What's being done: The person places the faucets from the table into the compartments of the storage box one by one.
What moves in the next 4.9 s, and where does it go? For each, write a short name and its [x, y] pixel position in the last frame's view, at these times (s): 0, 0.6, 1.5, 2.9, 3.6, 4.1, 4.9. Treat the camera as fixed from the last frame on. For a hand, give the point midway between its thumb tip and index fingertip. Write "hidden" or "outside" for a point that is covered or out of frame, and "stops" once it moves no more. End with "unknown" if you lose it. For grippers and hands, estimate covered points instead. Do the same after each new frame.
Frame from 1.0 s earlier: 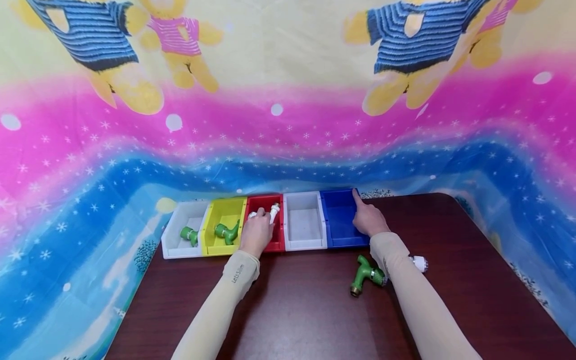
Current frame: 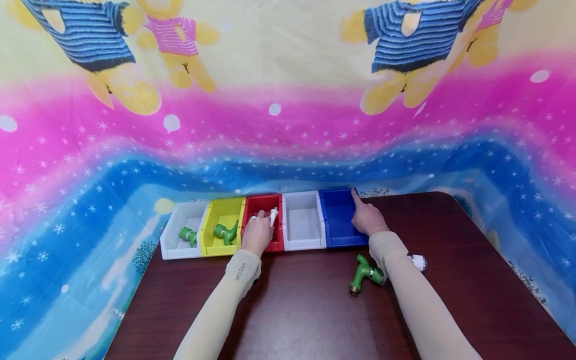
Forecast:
white plastic faucet: [270, 218] [272, 221] [272, 224] [272, 226] [271, 225] [268, 230] [268, 230]
left hand: [274, 226] [274, 228] [274, 229] [275, 232] [276, 228] [258, 209] [253, 213]

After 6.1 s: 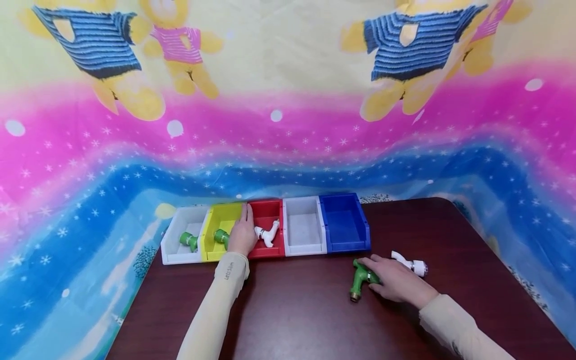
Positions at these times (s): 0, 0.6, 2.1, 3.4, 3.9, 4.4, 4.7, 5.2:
green plastic faucet: [363, 276] [356, 271] [354, 248] [349, 244] [330, 234] [309, 225] [303, 225] [303, 226]
right hand: [367, 276] [358, 268] [355, 241] [349, 238] [331, 227] [307, 219] [301, 221] [301, 223]

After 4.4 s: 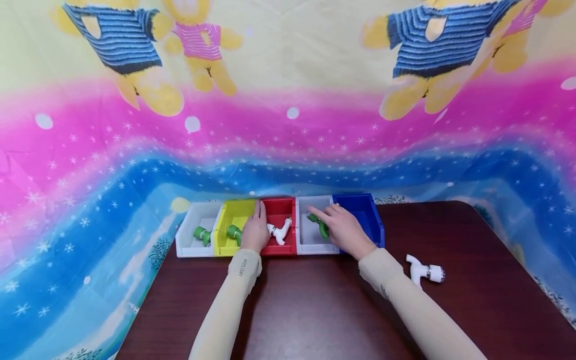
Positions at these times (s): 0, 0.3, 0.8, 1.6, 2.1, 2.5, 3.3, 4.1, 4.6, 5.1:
green plastic faucet: [322, 225] [316, 225] [316, 226] [314, 230] stops
right hand: [321, 219] [314, 221] [314, 222] [312, 225] [313, 225] [313, 225] [312, 228] stops

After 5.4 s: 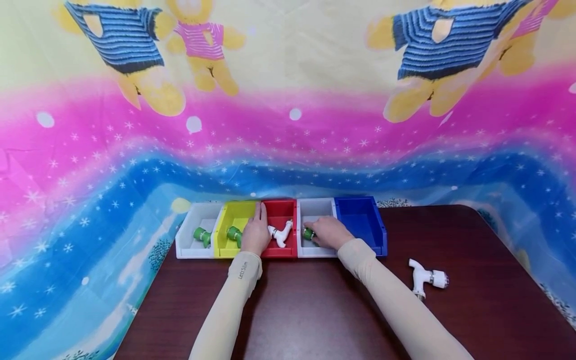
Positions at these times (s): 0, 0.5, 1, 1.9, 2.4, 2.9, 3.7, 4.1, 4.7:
white faucet with chrome trim: [426, 276] [426, 276] [426, 276] [426, 276] [420, 277] [417, 274] [414, 255] [412, 258] [409, 257]
right hand: [311, 235] [311, 235] [308, 233] [362, 240] [418, 265] [416, 270] [412, 273] [408, 259] [410, 253]

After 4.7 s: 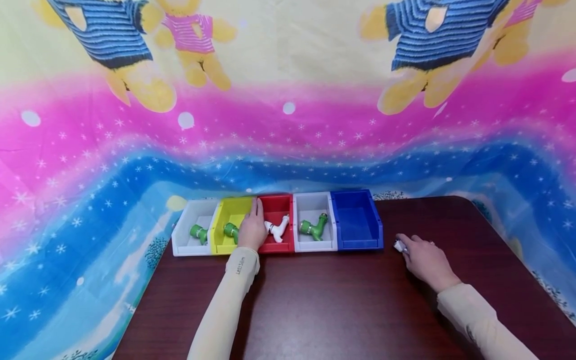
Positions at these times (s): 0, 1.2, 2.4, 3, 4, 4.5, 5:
white faucet with chrome trim: [405, 250] [401, 224] [351, 211] [349, 216] [348, 223] stops
right hand: [405, 246] [398, 220] [348, 208] [348, 212] [348, 218] stops

